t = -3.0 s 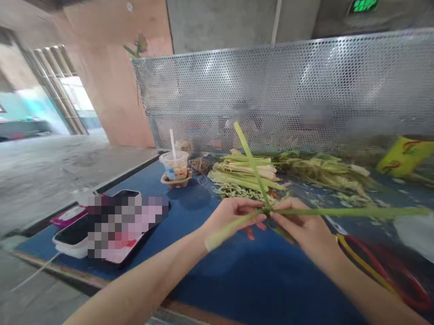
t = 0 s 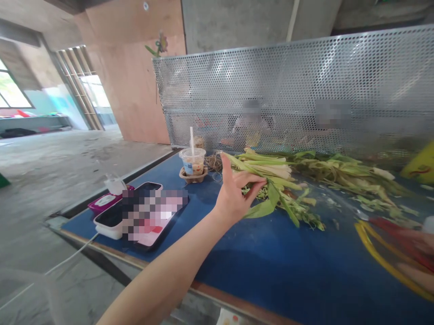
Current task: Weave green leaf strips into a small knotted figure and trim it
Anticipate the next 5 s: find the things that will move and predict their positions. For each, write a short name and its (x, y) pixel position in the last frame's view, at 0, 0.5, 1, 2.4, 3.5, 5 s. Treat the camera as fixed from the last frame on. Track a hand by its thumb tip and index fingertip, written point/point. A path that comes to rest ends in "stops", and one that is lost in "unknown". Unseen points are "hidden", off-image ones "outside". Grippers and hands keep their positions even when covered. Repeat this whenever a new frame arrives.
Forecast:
woven green leaf figure: (269, 181) (274, 188) (271, 186) (264, 189) (258, 193) (255, 188)
red and yellow handled scissors: hidden (355, 235) (342, 226) (327, 230) (326, 234) (312, 230)
left hand: (262, 184)/(231, 147) (269, 184)/(257, 148) (265, 183)/(249, 143) (264, 184)/(246, 164) (265, 189)/(242, 151) (260, 180)/(234, 149)

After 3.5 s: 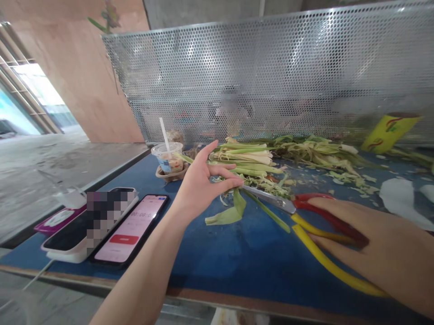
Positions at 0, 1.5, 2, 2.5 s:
red and yellow handled scissors: (307, 215) (294, 214) (293, 215) hidden
left hand: (244, 179)/(218, 141) (238, 171)/(209, 139) (237, 169)/(210, 133) (224, 170)/(231, 136)
right hand: (314, 229)/(302, 203) (299, 226)/(292, 203) (298, 230)/(291, 208) unknown

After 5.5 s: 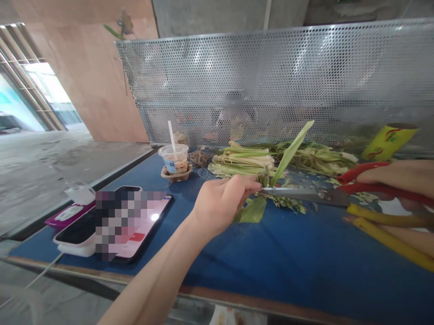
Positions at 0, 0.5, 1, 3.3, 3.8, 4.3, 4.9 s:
woven green leaf figure: (262, 190) (260, 194) (260, 196) (298, 230) (298, 230) (321, 221) (270, 181)
red and yellow handled scissors: hidden hidden (340, 225) hidden hidden hidden outside

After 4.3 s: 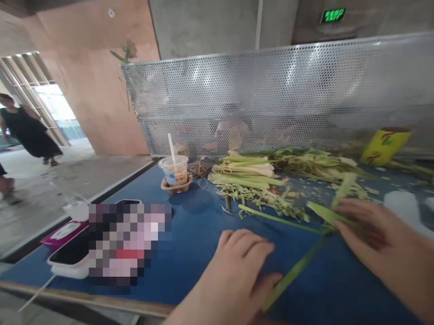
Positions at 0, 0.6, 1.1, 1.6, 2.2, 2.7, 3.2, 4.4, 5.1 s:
woven green leaf figure: (328, 230) (271, 189) (248, 185) (262, 192) (276, 201) (290, 206) (293, 200) (270, 194) (272, 200)
left hand: (278, 271)/(275, 249) (274, 194)/(279, 209) (255, 183)/(260, 188) (254, 197)/(271, 176) (287, 211)/(283, 206) (359, 239)/(309, 217) (369, 216)/(359, 197) (304, 205)/(291, 209) (312, 200)/(301, 207)
right hand: (334, 215)/(335, 199) (294, 151)/(293, 151) (326, 160)/(326, 183) (287, 204)/(267, 187) (296, 207)/(279, 191) (334, 200)/(319, 201) (349, 191)/(330, 206) (304, 194)/(292, 177) (319, 179)/(313, 179)

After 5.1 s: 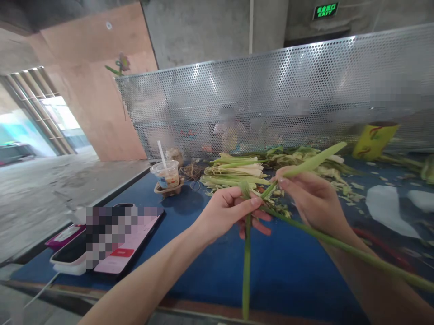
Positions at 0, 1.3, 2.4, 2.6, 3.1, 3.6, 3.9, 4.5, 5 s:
woven green leaf figure: (255, 200) (239, 201) (247, 206) (248, 207) (250, 213) (253, 217) (247, 222) (249, 240) (246, 230)
left hand: (265, 200)/(261, 206) (247, 198)/(239, 202) (245, 201)/(259, 210) (242, 204)/(252, 215) (260, 233)/(248, 198) (259, 249)/(244, 207) (244, 237)/(244, 215) (215, 221)/(207, 219) (239, 224)/(251, 218)
right hand: (278, 180)/(273, 180) (254, 217)/(257, 207) (250, 210)/(240, 196) (249, 210)/(244, 211) (247, 215)/(247, 215) (250, 218)/(246, 218) (254, 223)/(239, 228) (250, 247)/(239, 252) (246, 237)/(242, 243)

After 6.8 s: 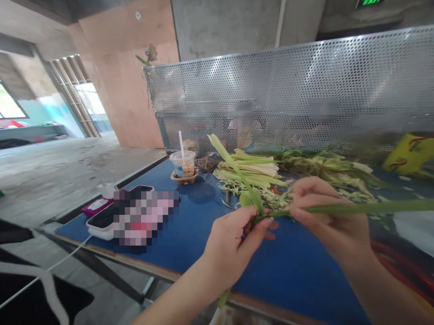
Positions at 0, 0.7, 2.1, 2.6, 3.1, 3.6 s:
woven green leaf figure: (260, 213) (248, 206) (261, 184) (259, 184) (258, 188) (256, 190)
left hand: (269, 221)/(275, 225) (250, 194)/(264, 210) (270, 184)/(263, 193) (263, 178)/(260, 186) (256, 187)/(256, 184) (255, 177)/(259, 192)
right hand: (292, 208)/(289, 215) (287, 215)/(283, 214) unknown

